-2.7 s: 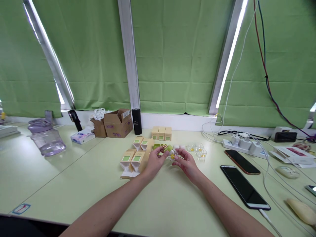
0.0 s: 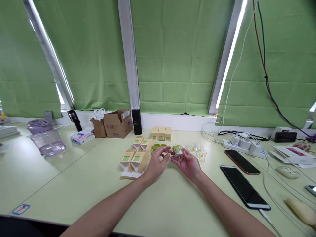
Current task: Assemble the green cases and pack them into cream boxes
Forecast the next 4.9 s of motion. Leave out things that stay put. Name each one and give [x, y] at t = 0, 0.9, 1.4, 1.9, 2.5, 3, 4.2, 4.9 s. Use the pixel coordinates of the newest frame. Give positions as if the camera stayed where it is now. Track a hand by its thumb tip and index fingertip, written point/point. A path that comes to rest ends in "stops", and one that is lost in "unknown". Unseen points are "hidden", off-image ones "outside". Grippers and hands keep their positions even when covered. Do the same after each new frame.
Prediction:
small clear case with green lid: [178, 151] [174, 154] [172, 155] [171, 161] stops
cream box with green label: [139, 160] [139, 160] [139, 160] [139, 160] [139, 160] [141, 164] [187, 146] [178, 150]
left hand: [170, 154]/[170, 148] [174, 159]/[170, 148] [171, 160]/[171, 150] [172, 165]/[172, 156] [147, 155]/[143, 152] [147, 163]/[142, 155] [169, 155]/[169, 141] [166, 156]/[168, 150]
right hand: [182, 151]/[178, 148] [176, 158]/[180, 145] [179, 157]/[181, 147] [181, 155]/[182, 147] [182, 154]/[184, 148] [183, 154]/[183, 148] [178, 153]/[182, 145] [183, 156]/[183, 143]

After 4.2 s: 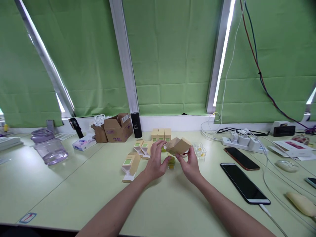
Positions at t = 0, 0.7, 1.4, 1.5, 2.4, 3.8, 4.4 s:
cream box with green label: [178, 147] [171, 151] [164, 152] [160, 147] [166, 149] [169, 150] [169, 150]
left hand: [169, 156]/[167, 143] [166, 158]/[168, 151] [171, 159]/[163, 147] [166, 153]/[160, 143] [164, 146]/[161, 144] [170, 153]/[168, 146] [171, 155]/[169, 146]
right hand: [177, 153]/[181, 145] [182, 156]/[181, 144] [180, 157]/[179, 152] [180, 156]/[179, 151] [177, 158]/[172, 148] stops

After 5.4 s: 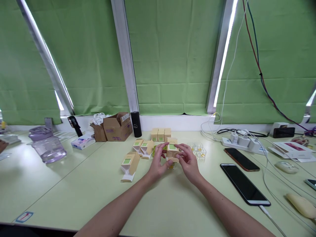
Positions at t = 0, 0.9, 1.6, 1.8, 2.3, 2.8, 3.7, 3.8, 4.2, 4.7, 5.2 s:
small clear case with green lid: [171, 165] [171, 165] [171, 165] [171, 165] [171, 165] [171, 165] [171, 165] [171, 165] [171, 162] [177, 158] [178, 159]
cream box with green label: [172, 149] [170, 148] [170, 148] [170, 148] [169, 148] [169, 148] [163, 142] [163, 142] [159, 146] [163, 153] [169, 161]
left hand: [172, 160]/[168, 144] [169, 155]/[166, 145] [169, 154]/[166, 146] [169, 154]/[166, 146] [169, 153]/[165, 147] [170, 153]/[165, 147] [166, 150]/[162, 143] [166, 150]/[161, 143] [162, 149]/[155, 143] unknown
right hand: [177, 154]/[175, 146] [177, 156]/[173, 147] [175, 158]/[173, 148] [174, 158]/[173, 149] [174, 157]/[172, 149] [175, 156]/[172, 149] [170, 165]/[166, 150] [170, 165]/[166, 150] [173, 166]/[170, 154] [181, 162]/[179, 155] [182, 163]/[179, 156]

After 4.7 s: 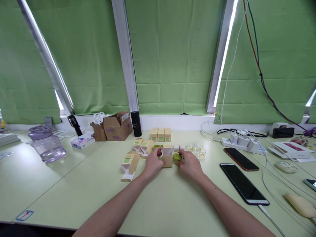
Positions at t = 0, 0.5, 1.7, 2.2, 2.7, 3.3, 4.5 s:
small clear case with green lid: [177, 158] [178, 158] [179, 154] [176, 147] [174, 150] [172, 155] [170, 161]
cream box with green label: [163, 152] [168, 160] [170, 162] stops
right hand: [181, 161]/[178, 154] [182, 162]/[178, 156] [182, 158]/[179, 151] [180, 152]/[179, 143] [178, 154]/[176, 146] [177, 158]/[173, 151] [173, 156]/[171, 158]

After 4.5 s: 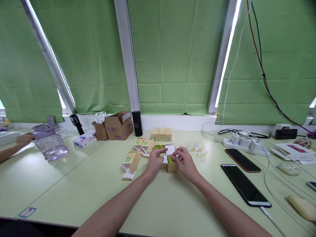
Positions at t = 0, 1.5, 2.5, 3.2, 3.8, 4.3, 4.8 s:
left hand: [162, 160]/[168, 149] [165, 156]/[169, 150] [169, 157]/[168, 151] stops
right hand: [174, 156]/[172, 158] [181, 154]/[181, 151] [181, 155]/[181, 150] [176, 155]/[178, 151] stops

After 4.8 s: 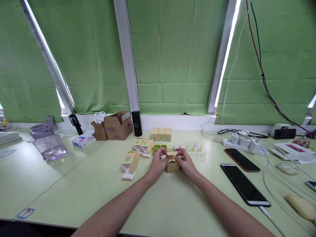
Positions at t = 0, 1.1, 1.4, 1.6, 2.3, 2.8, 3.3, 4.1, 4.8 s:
left hand: [170, 156]/[167, 154] [167, 154]/[168, 154] [170, 154]/[169, 154] [170, 155]/[169, 154] [170, 159]/[169, 154] [170, 160]/[169, 154] [166, 154]/[165, 152] [164, 153]/[164, 152] [163, 155]/[165, 154]
right hand: [174, 157]/[176, 152] [176, 158]/[176, 158] [176, 160]/[175, 159] [177, 161]/[176, 161] [177, 162]/[177, 164] [178, 164]/[178, 166] [182, 158]/[179, 153] [182, 161]/[180, 158] [179, 165]/[177, 153]

